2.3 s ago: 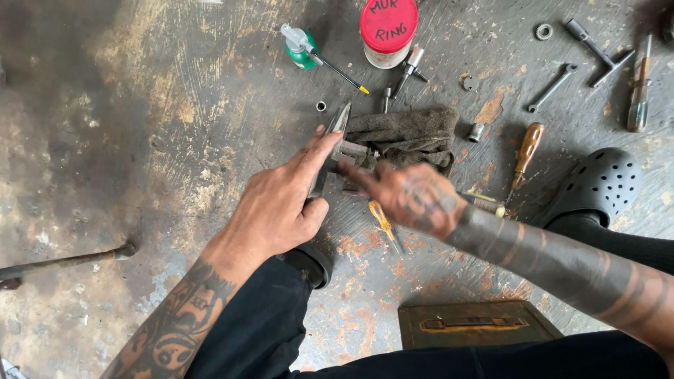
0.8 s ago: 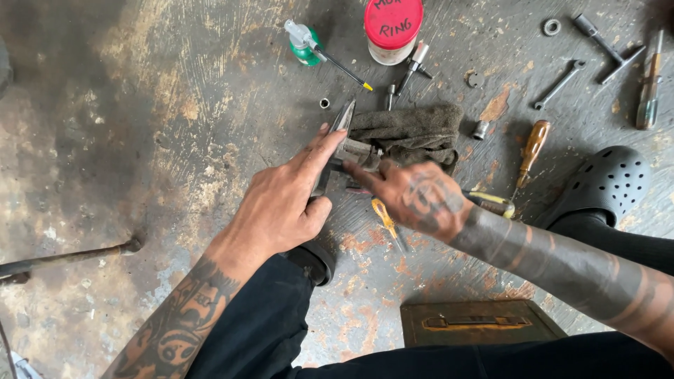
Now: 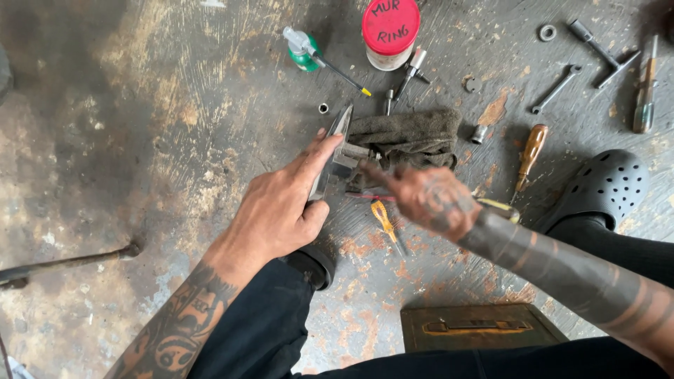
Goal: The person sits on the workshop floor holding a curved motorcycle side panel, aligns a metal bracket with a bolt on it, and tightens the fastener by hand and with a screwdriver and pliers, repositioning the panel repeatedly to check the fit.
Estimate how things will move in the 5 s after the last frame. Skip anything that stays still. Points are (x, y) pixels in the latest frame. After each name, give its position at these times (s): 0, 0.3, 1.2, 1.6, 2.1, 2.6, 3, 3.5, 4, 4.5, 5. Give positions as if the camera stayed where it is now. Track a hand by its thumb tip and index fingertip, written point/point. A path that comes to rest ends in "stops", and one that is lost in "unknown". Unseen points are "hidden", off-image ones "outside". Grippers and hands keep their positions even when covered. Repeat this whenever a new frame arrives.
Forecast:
black and yellow handled tool: (491, 206) (479, 195) (487, 197) (493, 198) (483, 201) (484, 203) (487, 198) (480, 200) (481, 201) (483, 212) (480, 220)
left hand: (310, 201)/(333, 129) (312, 204)/(335, 130) (312, 203)/(336, 128) (315, 204)/(337, 130) (318, 205)/(337, 134) (319, 204)/(338, 133) (316, 206)/(336, 136) (319, 202)/(336, 131) stops
right hand: (395, 183)/(362, 161) (389, 179)/(354, 154) (387, 181)/(358, 155) (394, 182)/(361, 152) (391, 188)/(358, 155) (397, 186)/(359, 153) (402, 173)/(367, 148) (393, 178)/(359, 153) stops

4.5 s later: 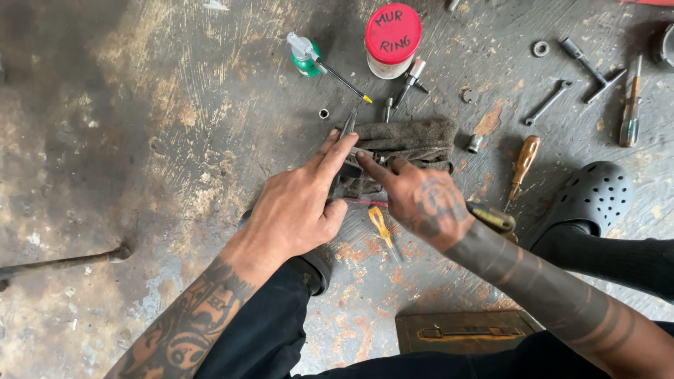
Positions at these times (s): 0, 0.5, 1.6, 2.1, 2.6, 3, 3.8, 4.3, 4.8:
right hand: (394, 181)/(362, 151) (392, 184)/(362, 153) (392, 193)/(361, 156) (395, 190)/(357, 155) (394, 200)/(360, 160) (395, 198)/(361, 161) (390, 197)/(356, 161) (390, 200)/(355, 164) (389, 203)/(355, 169)

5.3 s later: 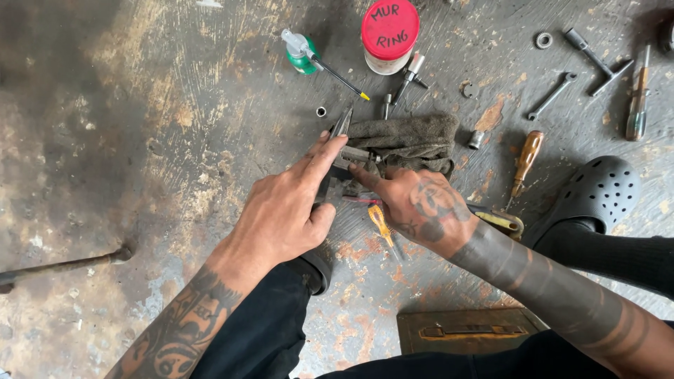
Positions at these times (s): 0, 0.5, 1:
black and yellow handled tool: (490, 219) (497, 210) (497, 203)
right hand: (386, 204)/(353, 162) (396, 194)/(360, 158) (394, 198)/(357, 165)

